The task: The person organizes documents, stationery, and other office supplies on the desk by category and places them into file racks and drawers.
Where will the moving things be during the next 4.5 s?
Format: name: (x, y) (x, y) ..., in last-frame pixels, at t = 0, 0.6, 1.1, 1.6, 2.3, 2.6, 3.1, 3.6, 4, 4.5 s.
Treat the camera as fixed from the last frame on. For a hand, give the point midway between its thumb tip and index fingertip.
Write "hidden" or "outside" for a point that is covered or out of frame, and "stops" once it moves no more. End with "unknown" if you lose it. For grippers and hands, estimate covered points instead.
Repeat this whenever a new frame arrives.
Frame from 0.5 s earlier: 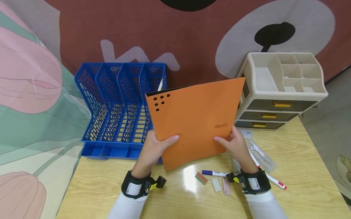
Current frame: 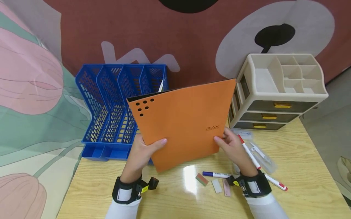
orange folder: (183, 123) (150, 122) (124, 124) (91, 129) (72, 124) (67, 116) (69, 106) (85, 100) (97, 94) (108, 90)
left hand: (166, 133) (133, 131) (111, 137) (80, 145) (67, 147) (62, 141) (75, 128) (88, 119) (100, 113) (111, 108)
right hand: (217, 134) (224, 131) (227, 130) (227, 133) (231, 136) (236, 139) (243, 144) (246, 147) stops

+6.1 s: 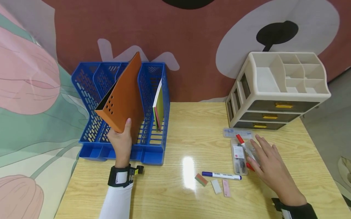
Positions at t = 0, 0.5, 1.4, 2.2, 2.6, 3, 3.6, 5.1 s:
blue-capped marker: (222, 176) (222, 176) (222, 176) (222, 176) (222, 176) (222, 176) (224, 176) (206, 169)
red-capped marker: hidden hidden (257, 170) (257, 170) (257, 170) (257, 171) (252, 169) (224, 162)
red-capped marker: (246, 148) (246, 148) (246, 148) (246, 148) (246, 148) (247, 150) (244, 148) (217, 144)
clear case with white label: (239, 157) (239, 157) (239, 157) (239, 157) (239, 157) (239, 157) (238, 156) (209, 143)
clear case with white compass: (252, 148) (252, 148) (252, 148) (252, 148) (252, 148) (254, 149) (250, 147) (225, 141)
left hand: (128, 117) (130, 120) (110, 133) (163, 144) (193, 152) (215, 174) (224, 188) (205, 174)
right hand: (251, 151) (252, 150) (258, 149) (256, 161) (261, 165) (253, 163) (246, 163) (219, 156)

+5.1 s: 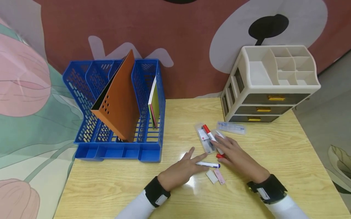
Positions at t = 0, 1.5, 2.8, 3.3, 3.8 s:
blue-capped marker: (203, 164) (197, 156) stops
red-capped marker: (213, 139) (206, 134) stops
clear case with white label: (205, 138) (197, 132) stops
small bluish clear case: (231, 128) (228, 127) (220, 123) stops
left hand: (202, 169) (188, 147) (188, 141) stops
right hand: (216, 151) (235, 135) (260, 116) (280, 103) (281, 100)

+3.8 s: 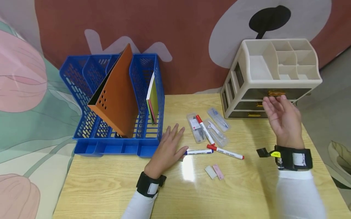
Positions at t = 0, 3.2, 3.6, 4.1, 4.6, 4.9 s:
translucent drawer with yellow handle: (276, 94) hidden (282, 105) (284, 108) stops

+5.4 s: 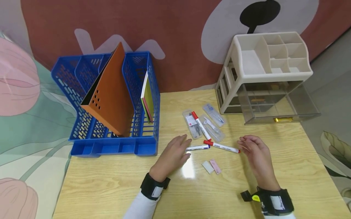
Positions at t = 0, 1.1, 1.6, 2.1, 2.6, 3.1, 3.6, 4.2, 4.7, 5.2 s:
blue-capped marker: (194, 148) (197, 149) (200, 140) (203, 139) (203, 137) (221, 132) (250, 127) (270, 116) (274, 106) (266, 102)
left hand: (192, 147) (193, 150) (194, 143) (198, 143) (200, 144) (186, 135) (182, 133) (184, 135) stops
right hand: (248, 139) (219, 143) (215, 139) (205, 138) (204, 138) (224, 130) (254, 123) (272, 111) (275, 100) (267, 96)

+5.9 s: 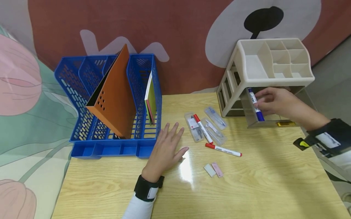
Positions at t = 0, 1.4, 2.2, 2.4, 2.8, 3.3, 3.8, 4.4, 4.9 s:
blue-capped marker: (256, 105) (248, 107) stops
red-capped marker: (224, 150) (224, 150) (224, 150) (224, 150) (224, 150) (224, 150) (222, 150) (219, 151) (213, 150)
left hand: (187, 138) (186, 138) (185, 138) (186, 138) (188, 139) (192, 142) (201, 148) (205, 152) (203, 150)
right hand: (257, 100) (255, 99) (255, 107) (246, 115) (230, 128) (227, 144) (230, 152) (226, 153) (218, 151)

